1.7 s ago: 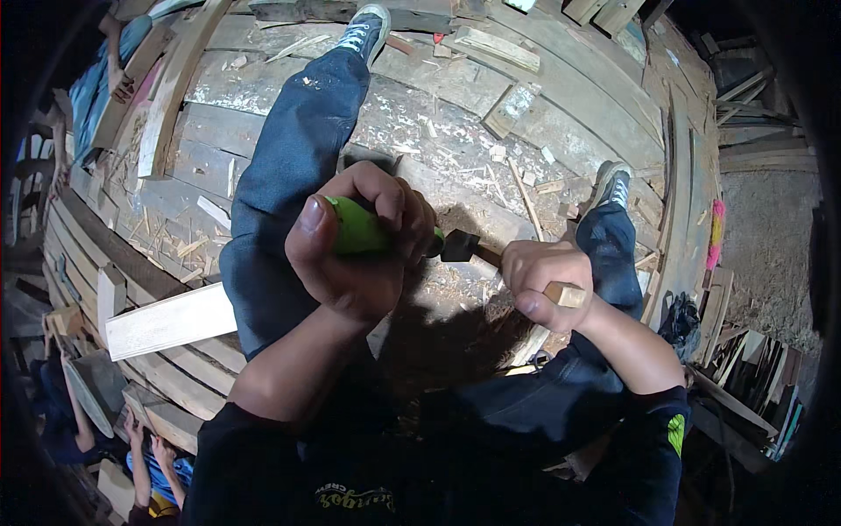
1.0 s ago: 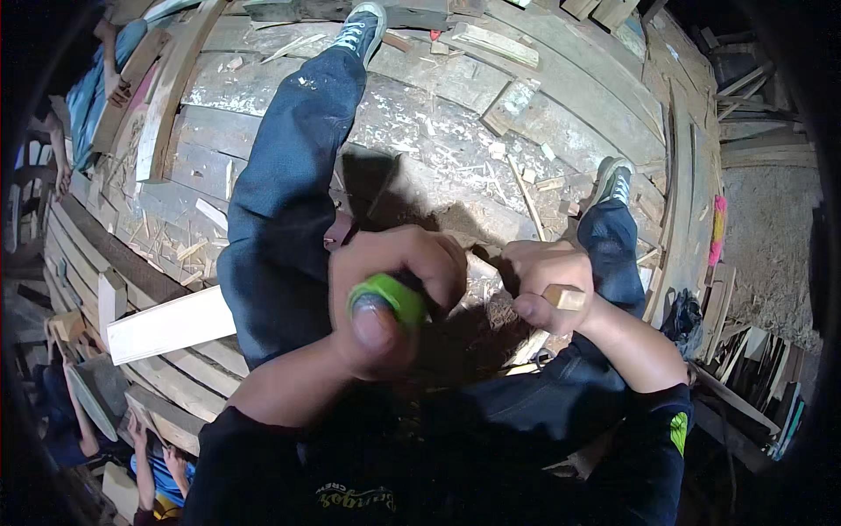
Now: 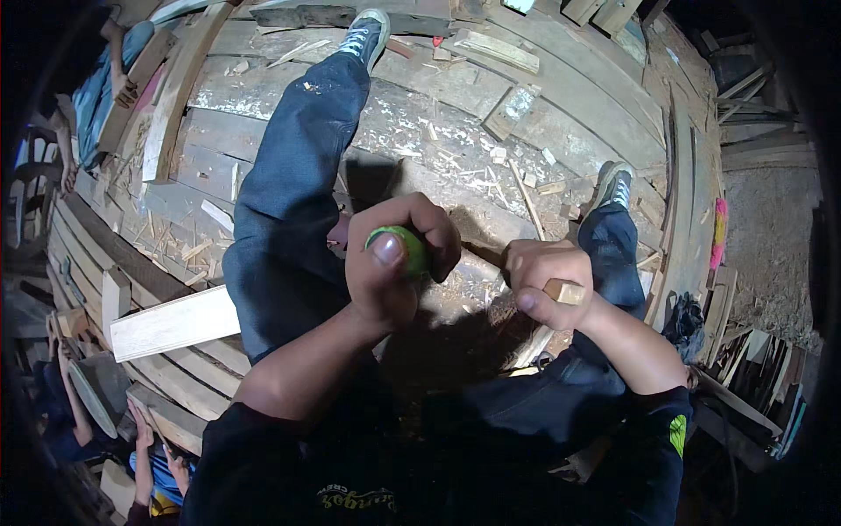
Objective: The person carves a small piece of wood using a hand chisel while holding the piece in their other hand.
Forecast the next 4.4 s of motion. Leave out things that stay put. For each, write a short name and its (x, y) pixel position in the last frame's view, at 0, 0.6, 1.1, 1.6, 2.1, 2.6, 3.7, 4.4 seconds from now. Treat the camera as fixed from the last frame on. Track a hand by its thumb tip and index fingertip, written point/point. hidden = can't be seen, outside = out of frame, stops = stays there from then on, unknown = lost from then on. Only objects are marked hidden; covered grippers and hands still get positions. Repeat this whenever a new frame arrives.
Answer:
chisel with green and black handle: (410, 252) (411, 245) (412, 244) (482, 290) (525, 276) (513, 264) (485, 221) (495, 213)
narrow wooden stick being carved: (532, 276) (527, 274) (527, 273) (541, 280) (552, 277) (563, 273) (518, 243) (525, 235)
left hand: (390, 242)/(436, 255) (387, 219)/(434, 237) (387, 217)/(434, 236) (516, 331)/(517, 222) (563, 300)/(545, 210) (221, 152)/(257, 132) (286, 226)/(312, 219) (302, 62)/(319, 51)
right hand: (514, 295)/(536, 301) (515, 295)/(537, 300) (514, 295)/(536, 301) (499, 296)/(509, 246) (504, 296)/(497, 242) (504, 292)/(500, 237) (481, 261)/(483, 217) (484, 257)/(485, 215)

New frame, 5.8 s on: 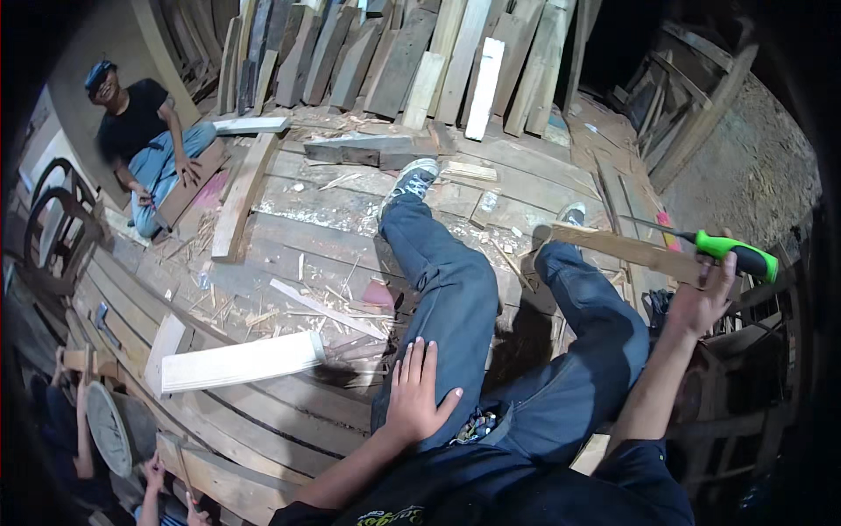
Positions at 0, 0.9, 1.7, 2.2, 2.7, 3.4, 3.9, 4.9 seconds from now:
chisel with green and black handle: (703, 242) (713, 258) (718, 247) (600, 232) (559, 261) (500, 270) (504, 278) (474, 248)
narrow wooden stick being carved: (631, 251) (633, 266) (629, 249) (565, 255) (534, 281) (487, 281) (496, 282) (514, 283)
left hand: (456, 390)/(430, 344) (368, 390)/(388, 386) (367, 396)/(383, 399) (350, 412)/(367, 413) (350, 390)/(364, 393) (431, 268)/(427, 253) (521, 274)/(514, 255) (486, 248)/(484, 238)
right hand: (731, 255)/(727, 230) (743, 280)/(734, 245) (750, 281)/(742, 240) (616, 231)/(616, 220) (564, 264)/(574, 254) (494, 277)/(502, 259) (498, 288)/(503, 271) (534, 280)/(530, 295)

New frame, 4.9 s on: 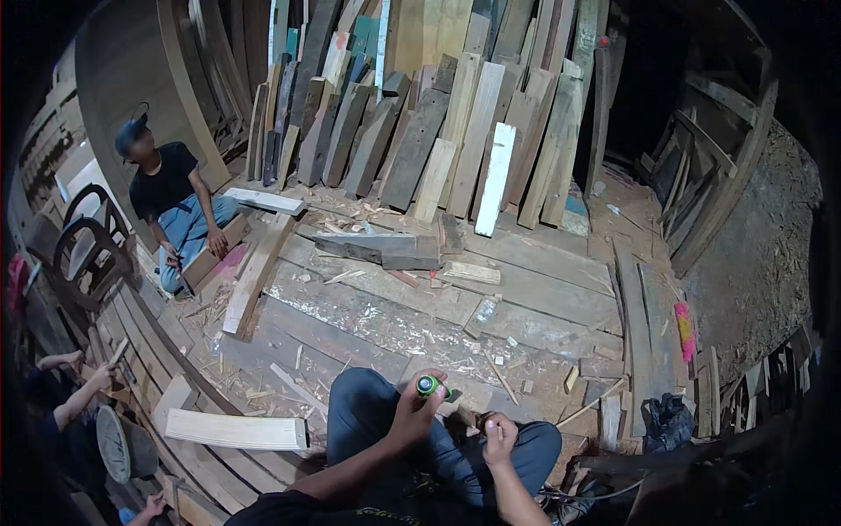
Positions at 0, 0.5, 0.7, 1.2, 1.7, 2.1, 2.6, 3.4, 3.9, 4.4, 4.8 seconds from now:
chisel with green and black handle: (428, 387) (443, 402) (449, 410) (459, 413) (456, 418) (446, 407) (451, 421) (431, 414) (434, 418) (450, 419) (444, 425)
left hand: (439, 389)/(442, 376) (450, 407)/(455, 391) (458, 418)/(463, 401) (462, 422)/(469, 404) (454, 425)/(457, 398) (417, 391)/(441, 386) (427, 414)/(447, 409) (421, 414)/(446, 409) (432, 421)/(452, 413) (445, 420)/(462, 413) (442, 424)/(457, 417)
right hand: (489, 419)/(486, 429) (480, 420)/(474, 430) (466, 428)/(464, 436) (455, 432)/(453, 435) (464, 432)/(464, 442) (468, 426)/(468, 439) (473, 422)/(466, 433) (476, 431)/(464, 435) (473, 432)/(471, 444) (486, 432)/(479, 445) (485, 437)/(480, 449)

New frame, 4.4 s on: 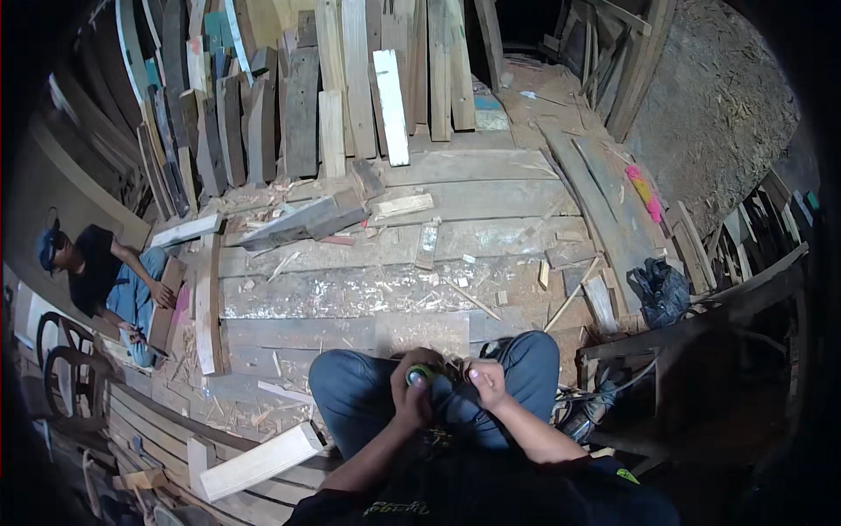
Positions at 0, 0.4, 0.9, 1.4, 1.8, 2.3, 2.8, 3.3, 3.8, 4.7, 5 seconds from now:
chisel with green and black handle: (423, 376) (420, 384) (417, 383) (404, 377) (403, 359) (410, 358) (432, 416) (445, 427) (440, 392) (452, 380) (455, 370)
narrow wooden stick being carved: (461, 368) (463, 375) (455, 379) (455, 378) (451, 379) (450, 383) (447, 382) (451, 392) (447, 374) (471, 387) (464, 380)
left hand: (417, 381)/(435, 364) (416, 386)/(432, 370) (403, 388)/(428, 374) (399, 385)/(422, 369) (383, 354)/(406, 350) (401, 352)/(424, 351) (437, 422)/(439, 397) (452, 442)/(453, 417) (453, 400)/(437, 369) (217, 497)/(262, 483) (171, 457)/(209, 496)
right hand: (471, 370)/(472, 384) (473, 376)/(475, 388) (461, 391)/(465, 399) (460, 396)/(465, 401) (457, 400)/(461, 403) (449, 419)/(456, 421) (436, 429)/(435, 427) (439, 438)/(433, 433) (442, 404)/(437, 384) (441, 388)/(443, 362) (443, 377)/(447, 351)

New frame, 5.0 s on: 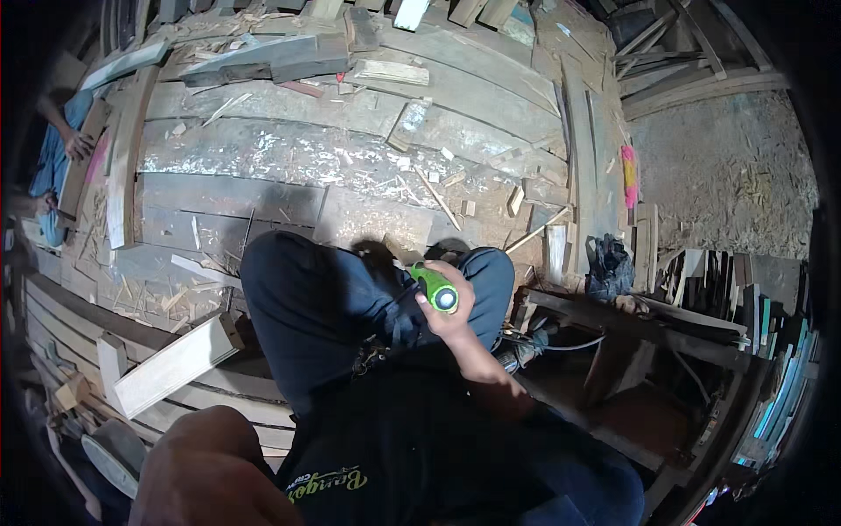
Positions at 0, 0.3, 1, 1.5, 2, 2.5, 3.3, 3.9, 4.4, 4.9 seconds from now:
chisel with green and black handle: (435, 288) (437, 286) (414, 320) (420, 313) (421, 306) (421, 309) (419, 309) (420, 313) (409, 318) (424, 312)
narrow wooden stick being carved: (439, 301) (432, 290) (418, 269) (422, 263) (420, 263) (422, 266) (421, 266) (416, 263) (419, 264) (425, 265)
right hand: (418, 293)/(429, 263) (420, 291)/(432, 261) (414, 342)/(413, 307) (419, 335)/(419, 297) (415, 321)/(420, 290) (416, 323)/(422, 292) (414, 321)/(421, 289) (414, 327)/(419, 294) (414, 336)/(410, 300) (418, 326)/(426, 296)

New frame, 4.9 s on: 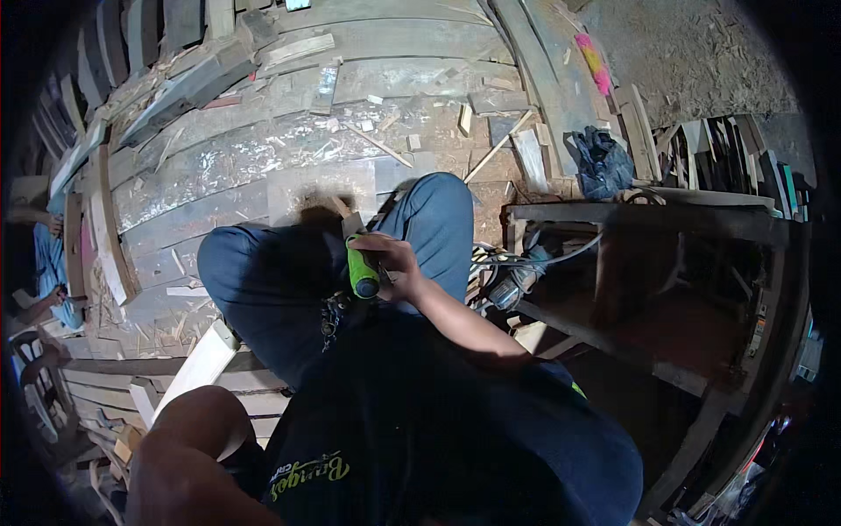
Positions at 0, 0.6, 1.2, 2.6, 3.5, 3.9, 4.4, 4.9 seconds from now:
chisel with green and black handle: (360, 260) (356, 268) (363, 251) (359, 275) (343, 313) (336, 299) (331, 256) (318, 245)
narrow wooden stick being carved: (346, 213) (346, 212) (353, 208) (349, 244) (381, 241) (380, 249) (372, 238) (371, 238)
left hand: outside outside outside (363, 293)/(345, 255) (346, 352)/(335, 311) (348, 343)/(350, 299) (337, 282)/(342, 271) (342, 274)/(339, 254)
right hand: (362, 277)/(354, 243) (360, 284)/(351, 250) (364, 270)/(361, 235) (361, 279)/(348, 258) (412, 262)/(407, 250) (405, 270)/(405, 260) (399, 272)/(396, 263) (392, 276)/(391, 260)

